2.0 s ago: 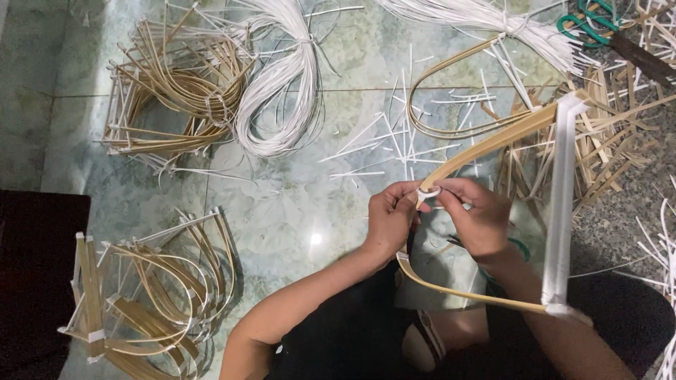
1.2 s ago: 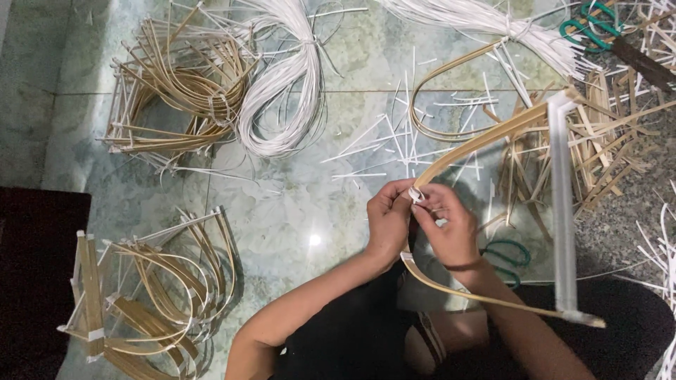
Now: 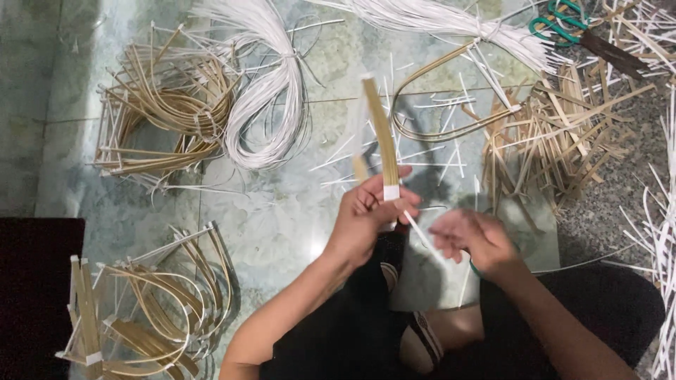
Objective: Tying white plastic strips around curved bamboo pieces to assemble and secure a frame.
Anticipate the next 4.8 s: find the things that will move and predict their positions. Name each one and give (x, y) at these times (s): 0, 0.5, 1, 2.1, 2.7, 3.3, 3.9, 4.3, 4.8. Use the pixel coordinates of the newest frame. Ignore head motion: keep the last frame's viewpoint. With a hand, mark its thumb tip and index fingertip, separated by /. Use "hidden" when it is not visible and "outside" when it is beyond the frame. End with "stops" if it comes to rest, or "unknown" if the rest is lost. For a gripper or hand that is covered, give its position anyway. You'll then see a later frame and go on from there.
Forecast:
curved bamboo frame with white crossbar: (378, 142) (393, 139) (384, 126) (379, 131) (465, 193) (378, 139) (85, 296) (105, 291) (105, 291)
curved bamboo frame with white crossbar: (451, 93) (451, 93) (451, 93) (451, 93) (451, 93) (451, 93) (451, 93) (453, 69) (385, 161)
white plastic strip: (420, 232) (402, 242) (418, 208) hidden hidden hidden hidden hidden hidden
left hand: (407, 204)/(410, 169) (405, 214)/(409, 207) (373, 182)/(376, 159) (407, 207)/(405, 191) (434, 239)/(454, 230) (342, 192)/(355, 192) (145, 267)/(110, 255) (326, 157)/(310, 112) (352, 137)/(362, 107)
right hand: (454, 223)/(435, 230) (411, 264)/(426, 284) (498, 263)/(503, 247) (465, 258)/(477, 244) (474, 166)/(472, 156) (463, 172)/(462, 162) (434, 140)/(431, 127) (479, 103)/(479, 95) (469, 172)/(464, 170)

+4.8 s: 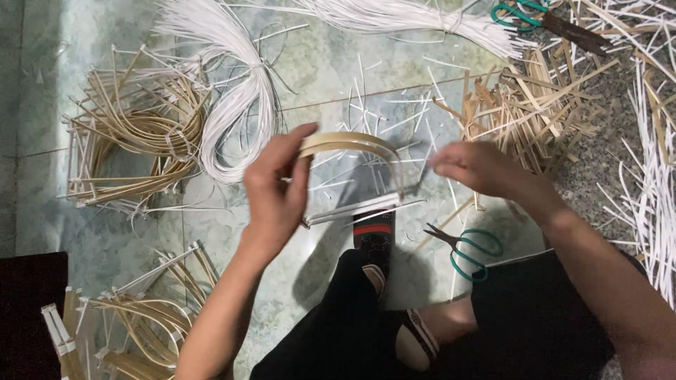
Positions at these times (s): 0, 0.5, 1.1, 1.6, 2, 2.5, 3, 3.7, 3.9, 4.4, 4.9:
curved bamboo frame with white crossbar: (351, 174) (298, 158) (276, 151) (241, 141) (276, 156) (384, 179) (394, 214) (393, 207) stops
short white plastic offcut: (389, 210) (389, 210) (389, 210) (325, 176) (321, 171) (314, 164) stops
left hand: (309, 157)/(315, 126) (269, 177)/(263, 156) (231, 169)/(234, 151) (206, 172)/(207, 150) (246, 185)/(250, 166) (348, 195)/(358, 185) (360, 203)/(372, 197) (354, 205)/(367, 198) (355, 216)/(367, 210) (354, 216)/(360, 218) (355, 212)/(360, 214)
right hand: (440, 173)/(435, 172) (407, 158)/(408, 158) (386, 176)/(376, 173) (343, 191)/(343, 189) (369, 176)/(368, 178) (412, 185)/(406, 145) (425, 199)/(431, 190) (429, 199)/(437, 161) (425, 201)/(417, 187) (426, 207)/(427, 193) (416, 216)/(417, 188)

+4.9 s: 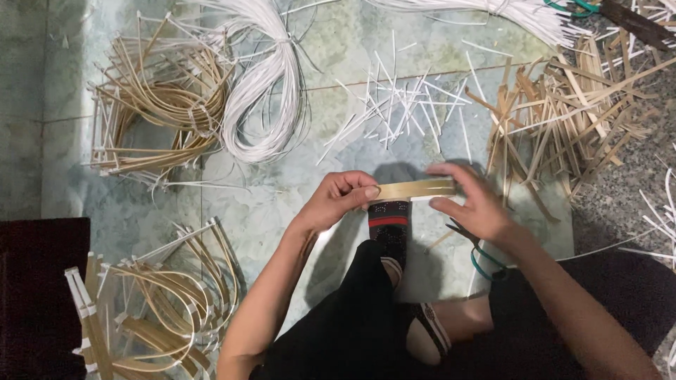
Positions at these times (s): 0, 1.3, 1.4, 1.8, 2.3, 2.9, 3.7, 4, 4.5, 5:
curved bamboo frame with white crossbar: (412, 191) (409, 200) (402, 195) (401, 205) (401, 199) (403, 193) (419, 204) (416, 193) (393, 185) (399, 191)
long white plastic strip: hidden hidden hidden hidden hidden hidden hidden hidden (637, 235) (620, 224)
left hand: (373, 192)/(378, 195) (375, 213)/(373, 199) (374, 218)/(374, 204) (381, 227)/(386, 223) (385, 214)/(383, 217) (374, 205)/(372, 184) (388, 205)/(394, 206) (366, 197)/(372, 194) (343, 184)/(348, 183) (355, 194)/(360, 189)
right hand: (434, 201)/(437, 173) (455, 210)/(451, 191) (453, 215)/(447, 186) (438, 226)/(430, 205) (420, 216)/(437, 228) (431, 206)/(424, 182) (428, 216)/(424, 191) (631, 240)/(628, 221) outside (648, 211)/(651, 226)

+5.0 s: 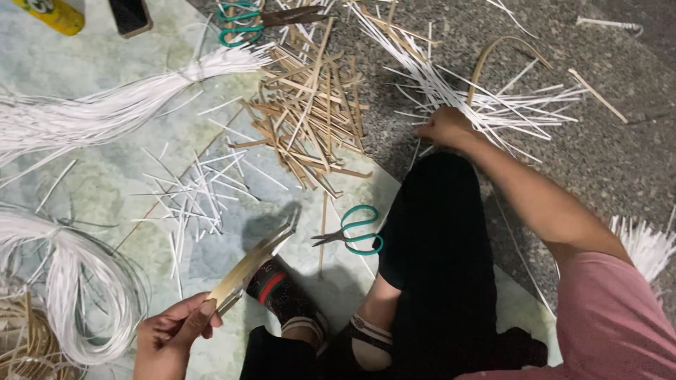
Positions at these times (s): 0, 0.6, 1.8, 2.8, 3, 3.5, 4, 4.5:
curved bamboo frame with white crossbar: (249, 269) (255, 262) (258, 258) (267, 267) (262, 270) (253, 281) (266, 261) (256, 268)
long white plastic strip: (417, 148) (507, 80) (474, 151) (286, 293) (290, 304) (288, 316) (297, 312) (307, 304)
left hand: (210, 308)/(216, 298) (215, 300)/(221, 290) (221, 294)/(226, 283) (255, 283)/(262, 272) (253, 281)/(260, 272) (249, 274)/(261, 282) (254, 283)/(257, 278) (251, 280)/(255, 274)
right hand: (417, 130)/(430, 136) (512, 57)/(497, 55) (503, 155)/(509, 155) (282, 260)/(282, 261) (253, 266)/(248, 259) (262, 282)/(238, 288) (275, 271)/(267, 260) (270, 292)/(258, 292)

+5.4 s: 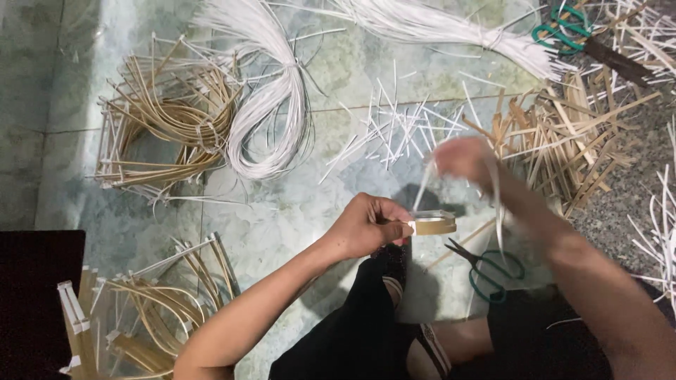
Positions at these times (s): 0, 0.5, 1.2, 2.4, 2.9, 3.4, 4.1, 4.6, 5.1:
curved bamboo frame with white crossbar: (428, 223) (420, 220) (414, 225) (443, 198) hidden hidden (411, 239) (404, 241) (398, 242)
long white plastic strip: (438, 169) (398, 231) (403, 274) (423, 184) hidden hidden (368, 246) (393, 276) (386, 278)
left hand: (406, 228)/(410, 227) (404, 224)/(405, 226) (409, 226)/(409, 227) (408, 195)/(405, 189) unknown
right hand: (438, 162)/(435, 163) (416, 236)/(409, 237) (404, 247)/(409, 241) (432, 154)/(436, 163) (432, 228)/(426, 221) (409, 258)/(413, 255) (384, 214)/(385, 219) (408, 228)/(408, 218) (391, 221)/(389, 220)

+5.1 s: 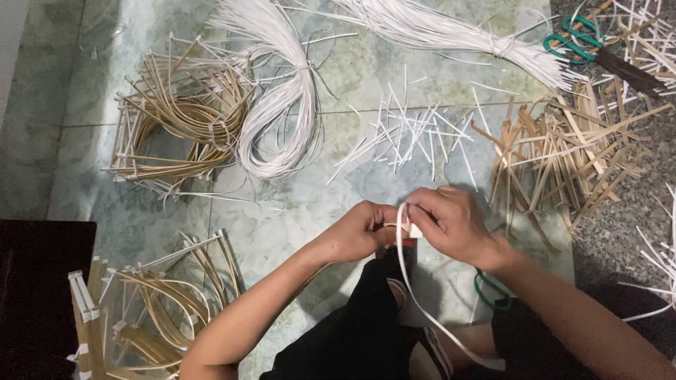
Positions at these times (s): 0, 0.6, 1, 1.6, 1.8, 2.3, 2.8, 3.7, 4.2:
curved bamboo frame with white crossbar: (416, 229) (427, 232) (414, 236) (423, 232) (428, 235) (415, 243) (430, 233) (426, 229) (415, 232)
long white plastic strip: (404, 264) (421, 212) (403, 250) (402, 246) (396, 239) (401, 252) (427, 218) (428, 274) (419, 266)
left hand: (406, 238)/(412, 238) (405, 231)/(406, 237) (404, 229)/(407, 234) (404, 238)/(408, 216) (402, 234)/(405, 236) (402, 232)/(401, 237) (405, 238)/(408, 233) (416, 242)/(419, 232) (412, 244)/(410, 233)
right hand: (411, 207)/(408, 206) (428, 192)/(430, 199) (401, 249)/(402, 247) (414, 207)/(413, 207) (415, 213)/(416, 222) (396, 256)/(395, 250) (429, 204)/(435, 211) (428, 259)/(424, 254) (402, 224)/(397, 215)

